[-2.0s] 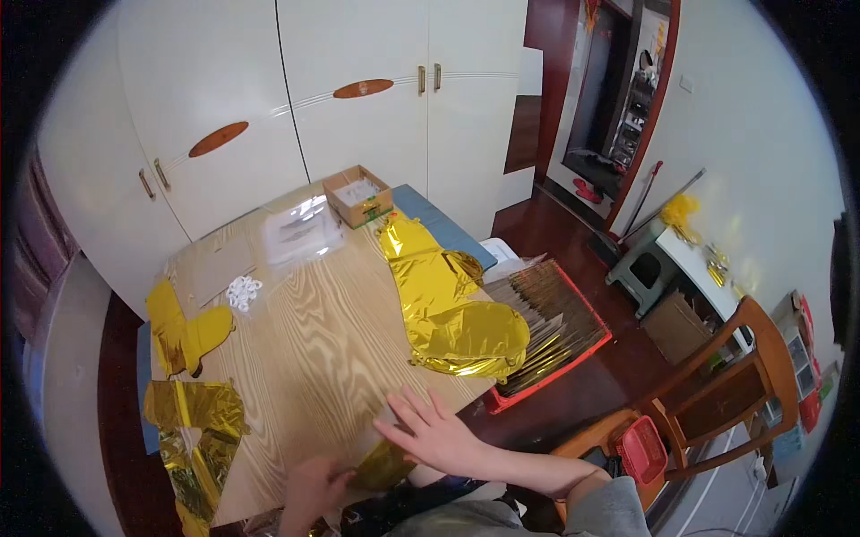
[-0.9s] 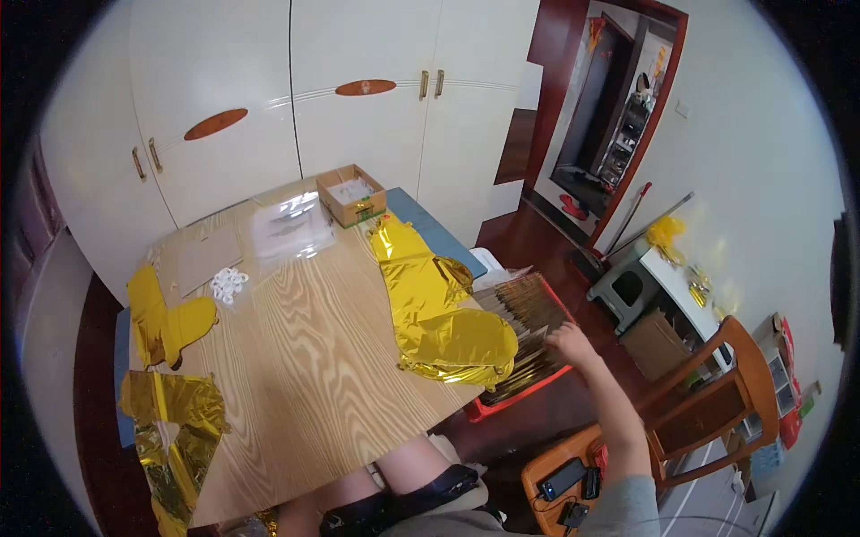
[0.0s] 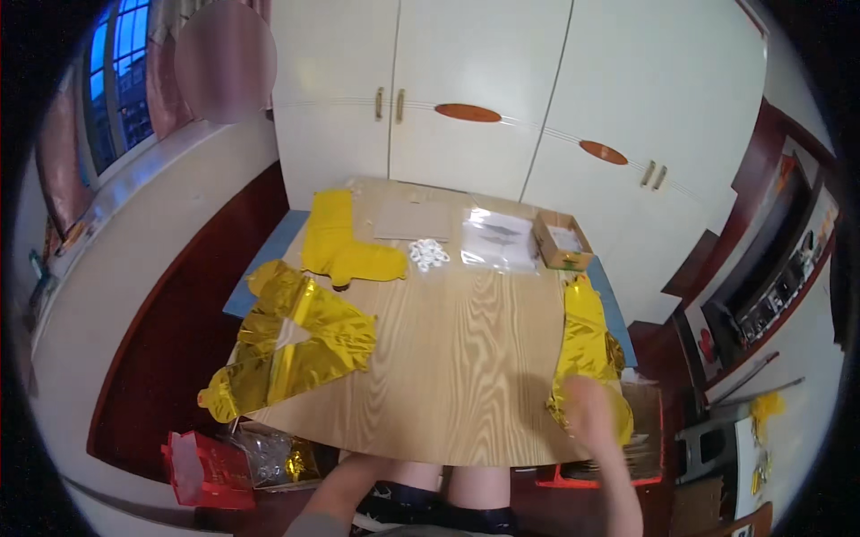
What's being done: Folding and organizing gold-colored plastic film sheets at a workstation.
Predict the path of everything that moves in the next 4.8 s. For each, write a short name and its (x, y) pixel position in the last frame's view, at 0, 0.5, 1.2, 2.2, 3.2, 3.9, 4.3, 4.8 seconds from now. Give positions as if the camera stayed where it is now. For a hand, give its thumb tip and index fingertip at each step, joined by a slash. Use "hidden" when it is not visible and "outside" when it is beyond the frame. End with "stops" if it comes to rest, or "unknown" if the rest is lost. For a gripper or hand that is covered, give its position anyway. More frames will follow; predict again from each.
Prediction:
gold foil letter A balloon: (312, 338) (312, 338) (309, 320) (286, 348) (158, 285) (310, 336) (360, 333) (469, 348)
left hand: (396, 440)/(390, 436) (400, 490)/(399, 484) (334, 370)/(324, 357) (233, 316)/(240, 321) (102, 246)/(99, 248) (281, 322)/(288, 310) (328, 185)/(323, 205) (453, 300)/(450, 271)
right hand: (573, 403)/(566, 386) (345, 360)/(363, 333) (335, 360)/(329, 344) (352, 356)/(358, 336) (351, 354)/(362, 332) (349, 355)/(378, 304) (482, 359)/(479, 352) (546, 395)/(554, 389)

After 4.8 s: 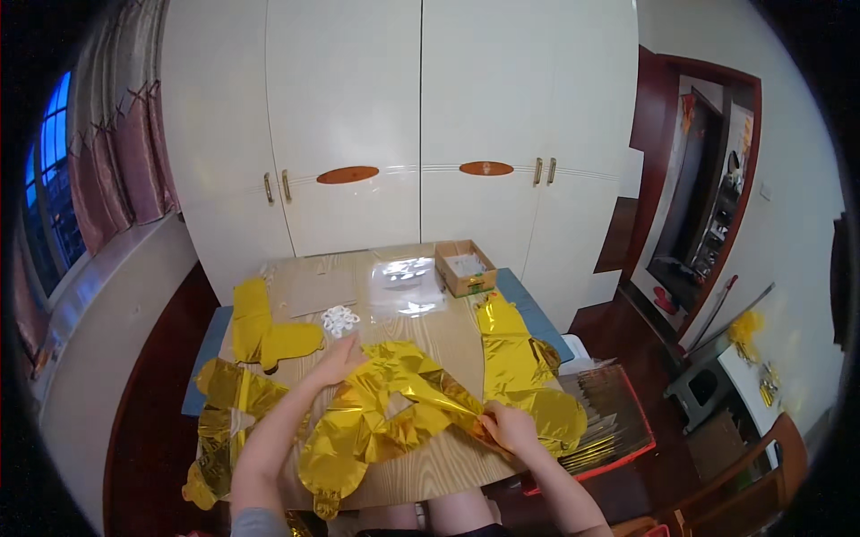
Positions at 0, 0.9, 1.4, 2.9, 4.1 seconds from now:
gold foil letter A balloon: (396, 396) (414, 378) (302, 380) stops
left hand: (367, 357)/(359, 331) (390, 457)/(381, 422) (475, 417)/(477, 399) (510, 392)/(495, 389) (501, 405)/(485, 390)
right hand: (480, 417)/(488, 409) (499, 395)/(499, 383) (498, 413)/(495, 402) (512, 391)/(509, 390) (557, 347)/(554, 350)

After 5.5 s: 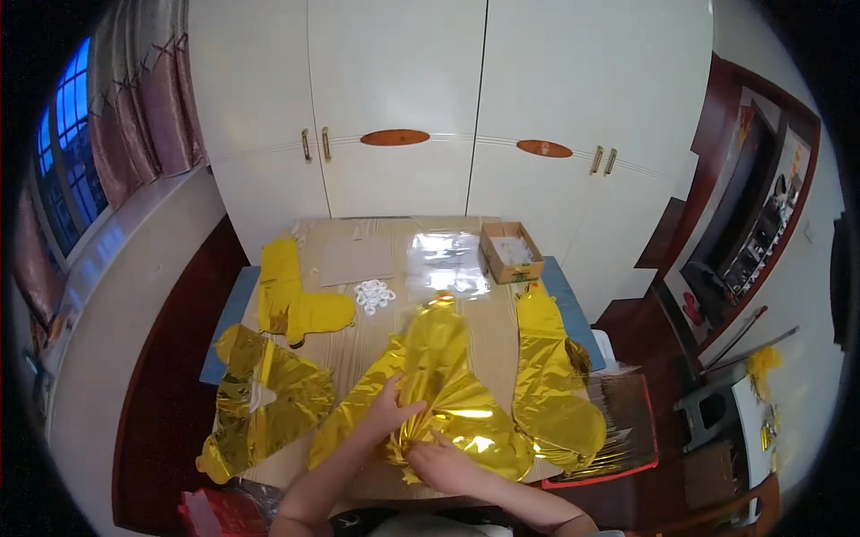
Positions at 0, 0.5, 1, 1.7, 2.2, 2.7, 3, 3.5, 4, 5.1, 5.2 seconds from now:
large gold foil balloon with red valve: (443, 389) (434, 424) (431, 405) (432, 408) (430, 404) (435, 411) (424, 389) stops
left hand: (424, 403)/(406, 376) (397, 409)/(388, 372) (400, 392)/(402, 372) (396, 401)/(408, 382) (397, 399)/(408, 380) (394, 401)/(409, 381) (398, 398)/(407, 378) (310, 337)/(307, 328) (314, 336)/(310, 328) (307, 320)/(307, 320) (308, 320)/(307, 319)
right hand: (418, 468)/(413, 459) (452, 393)/(450, 377) (443, 350)/(437, 338) (438, 366)/(434, 342) (443, 362)/(439, 344) (462, 357)/(454, 349) (463, 352)/(456, 345) (344, 337)/(344, 326) (341, 327)/(346, 323) (337, 326)/(342, 323) (333, 324)/(340, 318)

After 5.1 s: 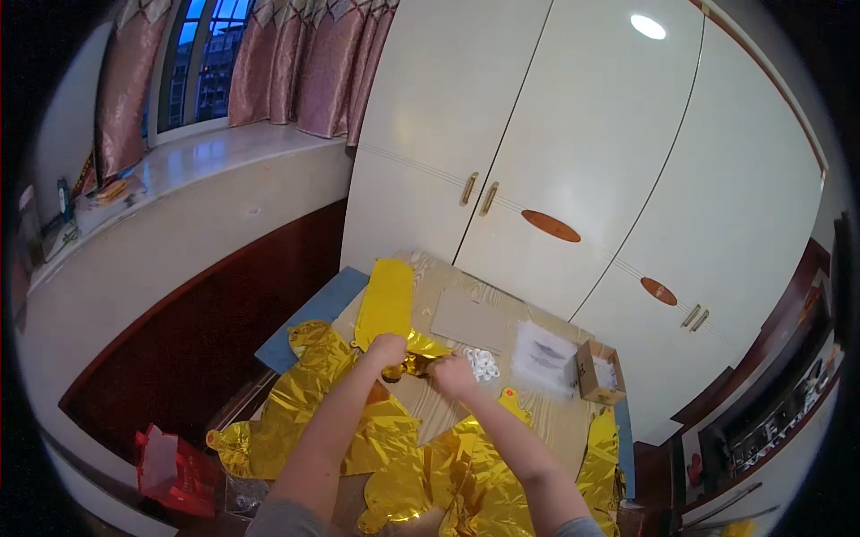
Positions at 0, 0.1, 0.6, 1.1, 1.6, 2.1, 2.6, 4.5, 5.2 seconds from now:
gold foil letter L balloon: (392, 330) (392, 330) (394, 328) (392, 328) (396, 326) (401, 293) (457, 318) outside (494, 535)
left hand: (400, 354)/(397, 353) (400, 354)/(398, 351) (409, 358)/(396, 351) (399, 355)/(394, 352) (398, 351)/(396, 350) (388, 255)/(385, 255) (451, 267)/(441, 268) (496, 507)/(507, 472) (484, 499)/(494, 465)
right hand: (432, 376)/(438, 375) (430, 373)/(439, 370) (427, 360)/(432, 356) (430, 350)/(432, 349) (437, 380)/(442, 370) (429, 376)/(433, 369) (440, 378)/(439, 370) (514, 533)/(508, 524) (522, 530)/(523, 516)

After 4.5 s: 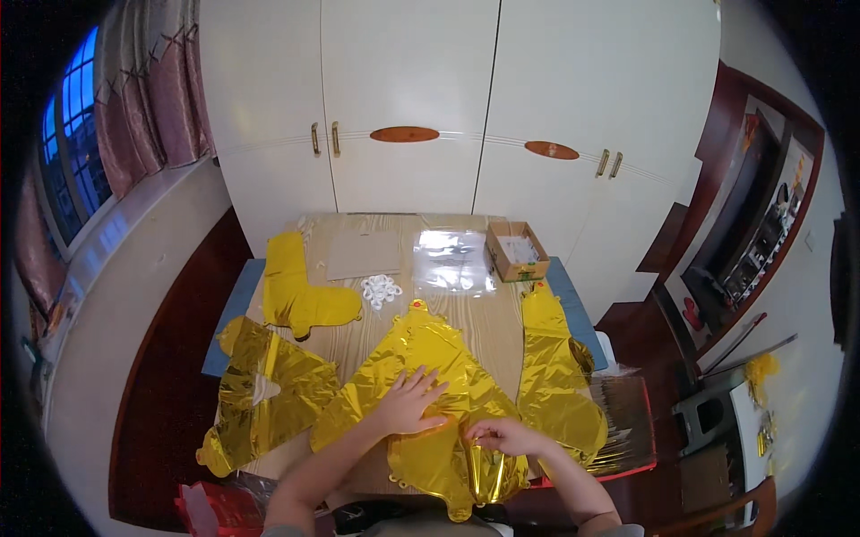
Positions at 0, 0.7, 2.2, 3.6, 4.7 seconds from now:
large gold foil balloon with red valve: (450, 383) (450, 383) (447, 387) (440, 391) (453, 401)
left hand: (445, 422)/(443, 383) (434, 417)/(431, 379) (434, 421)/(437, 384) (436, 420)/(428, 393) (445, 408)/(456, 387)
right hand: (475, 443)/(465, 435) (484, 437)/(482, 422) (462, 379)/(472, 381) (455, 413)/(447, 365) (461, 430)/(470, 373)

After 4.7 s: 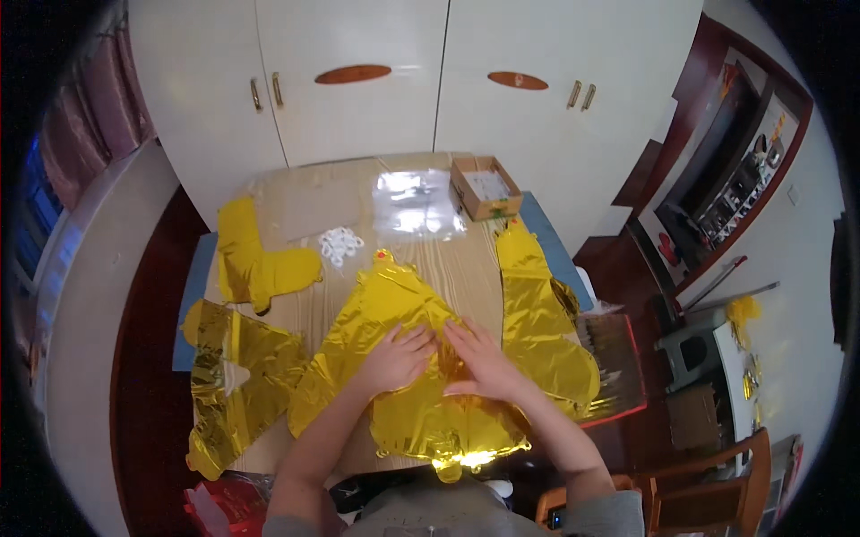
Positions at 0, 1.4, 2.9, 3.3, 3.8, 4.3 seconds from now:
large gold foil balloon with red valve: (433, 362) (404, 350) stops
gold foil letter L balloon: (441, 423) (409, 424) (415, 429) (417, 442) stops
left hand: (425, 366)/(435, 342) (439, 392)/(447, 350) (437, 401)/(445, 349) (451, 422)/(449, 366) stops
right hand: (446, 392)/(448, 327) (431, 470)/(431, 460) (459, 460)/(444, 396) (454, 462)/(449, 390) (465, 475)/(447, 434) (470, 469)/(457, 463)

